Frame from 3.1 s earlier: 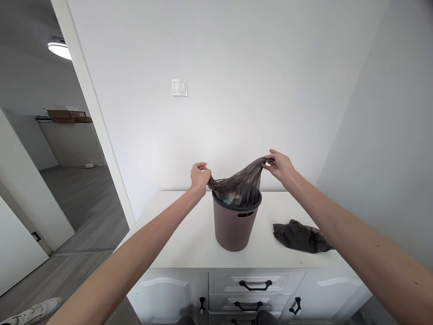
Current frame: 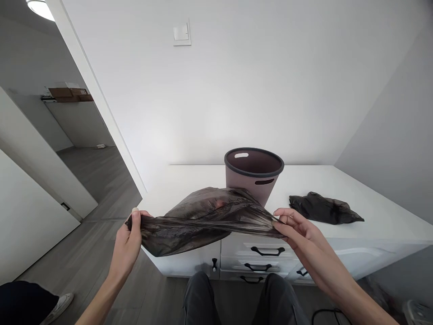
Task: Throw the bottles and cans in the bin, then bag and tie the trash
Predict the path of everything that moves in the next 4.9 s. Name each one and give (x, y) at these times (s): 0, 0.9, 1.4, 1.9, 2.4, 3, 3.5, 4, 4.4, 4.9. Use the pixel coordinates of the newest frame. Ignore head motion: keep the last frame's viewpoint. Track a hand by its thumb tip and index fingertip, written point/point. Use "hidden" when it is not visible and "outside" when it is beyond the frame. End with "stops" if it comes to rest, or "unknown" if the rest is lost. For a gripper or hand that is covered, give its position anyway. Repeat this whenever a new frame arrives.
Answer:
filled black trash bag: (200, 221) (192, 220) (194, 215) (193, 215) (195, 216) (196, 217) (196, 215) (185, 222) (194, 227) (202, 235)
mauve plastic waste bin: (252, 178) (252, 178) (274, 160) (272, 161) (286, 161) (280, 163) (261, 173) stops
left hand: (140, 211)/(150, 220) (139, 203)/(140, 205) (139, 201)/(146, 192) (139, 196)/(144, 192) (147, 196)/(151, 194) (149, 194)/(152, 191) (144, 190)/(149, 187) (124, 198)/(138, 207) (146, 250)/(141, 229) (151, 242)/(143, 235)
right hand: (275, 221)/(275, 218) (241, 195)/(231, 191) (255, 176)/(251, 170) (236, 172)/(238, 163) (246, 171)/(256, 158) (275, 155)/(276, 145) (266, 168)/(265, 157) (215, 181)/(213, 182) (251, 177)/(241, 177) (271, 180)/(269, 193)

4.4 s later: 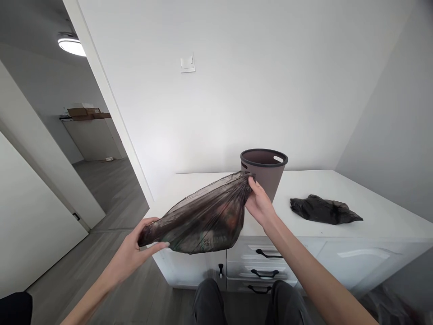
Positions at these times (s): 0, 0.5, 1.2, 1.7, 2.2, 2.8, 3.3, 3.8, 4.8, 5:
filled black trash bag: (203, 219) (210, 226) (223, 226) (228, 228) (218, 223) (212, 228) (215, 231) (219, 227) (214, 234) (215, 234)
left hand: (163, 239)/(158, 222) (166, 234)/(160, 229) (171, 191)/(168, 190) (189, 178)/(187, 183) (198, 190)/(201, 187) (195, 189)/(196, 189) (200, 192)/(198, 193) (209, 185)/(206, 196) (210, 204)/(219, 208) (206, 205)/(219, 196)
right hand: (250, 176)/(242, 177) (266, 177)/(266, 189) (257, 194)/(249, 197) (230, 179)/(220, 183) (206, 183)/(205, 188) (205, 183)/(202, 189) (209, 192)/(210, 202) (216, 197)/(217, 205) (206, 211)/(210, 209) (208, 203)/(206, 208)

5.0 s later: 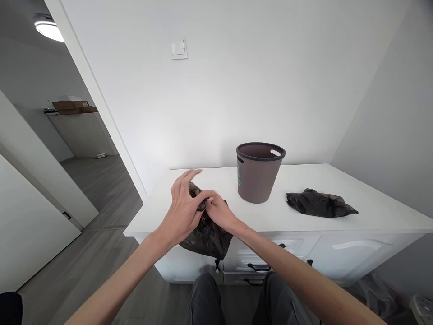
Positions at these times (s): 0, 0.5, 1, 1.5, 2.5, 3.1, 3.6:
filled black trash bag: (208, 235) (204, 230) (205, 234) (208, 224) (214, 217) (218, 223) (226, 215)
left hand: (198, 205)/(213, 194) (202, 207)/(185, 188) (195, 208)/(205, 203) (196, 196)/(206, 196) (203, 188)/(206, 185) (218, 172)/(219, 181) (205, 178)/(204, 185)
right hand: (201, 202)/(199, 207) (205, 184)/(199, 191) (196, 197)/(215, 203) (214, 192)/(210, 194) (218, 189)/(217, 190) (223, 187)/(212, 184) (248, 206)/(246, 209)

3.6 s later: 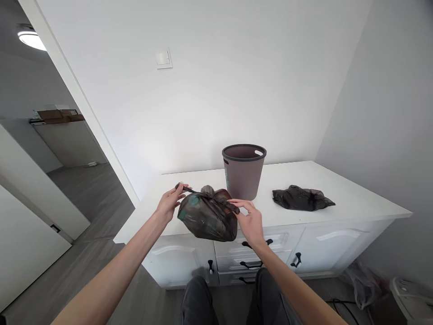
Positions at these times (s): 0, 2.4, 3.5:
filled black trash bag: (208, 215) hidden (275, 169)
empty black trash bag: (302, 199) (302, 199) (243, 225)
left hand: (189, 181)/(191, 187) (210, 197)/(211, 201) (212, 214)/(215, 215)

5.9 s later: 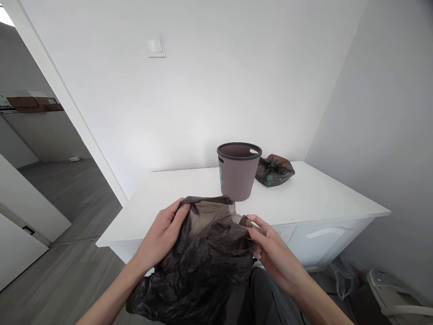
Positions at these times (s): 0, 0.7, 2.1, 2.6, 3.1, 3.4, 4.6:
empty black trash bag: (196, 257) (206, 222) hidden (222, 107) (243, 100) (245, 128) (210, 143)
left hand: (192, 203)/(200, 207) (222, 228)/(207, 251) unknown
right hand: (242, 223)/(246, 227) (240, 250)/(252, 255) unknown

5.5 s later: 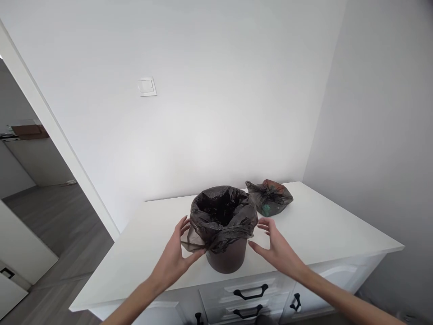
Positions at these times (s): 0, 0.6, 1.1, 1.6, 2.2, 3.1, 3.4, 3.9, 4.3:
filled black trash bag: (272, 198) (272, 198) (272, 198) (272, 198) (272, 198) (272, 198) (265, 202) (241, 217) (232, 230)
mauve plastic waste bin: (225, 239) (225, 239) (225, 239) (223, 241) (313, 233) (332, 228) stops
empty black trash bag: (223, 217) (225, 219) (224, 223) (218, 230) (313, 220) (331, 217) stops
left hand: (202, 246)/(189, 216) (194, 248)/(200, 248) (188, 264)/(191, 243) (175, 271)/(170, 248) (175, 270)/(173, 252) (177, 268)/(173, 248) (177, 268)/(175, 250) (176, 270)/(176, 255) (175, 272)/(175, 258)
right hand: (251, 242)/(253, 222) (243, 244)/(245, 246) (246, 276)/(238, 268) (224, 243)/(236, 244) (320, 227)/(321, 219) (269, 221)/(267, 207) (261, 205)/(263, 199) (238, 234)/(233, 224) (235, 242)/(230, 235)

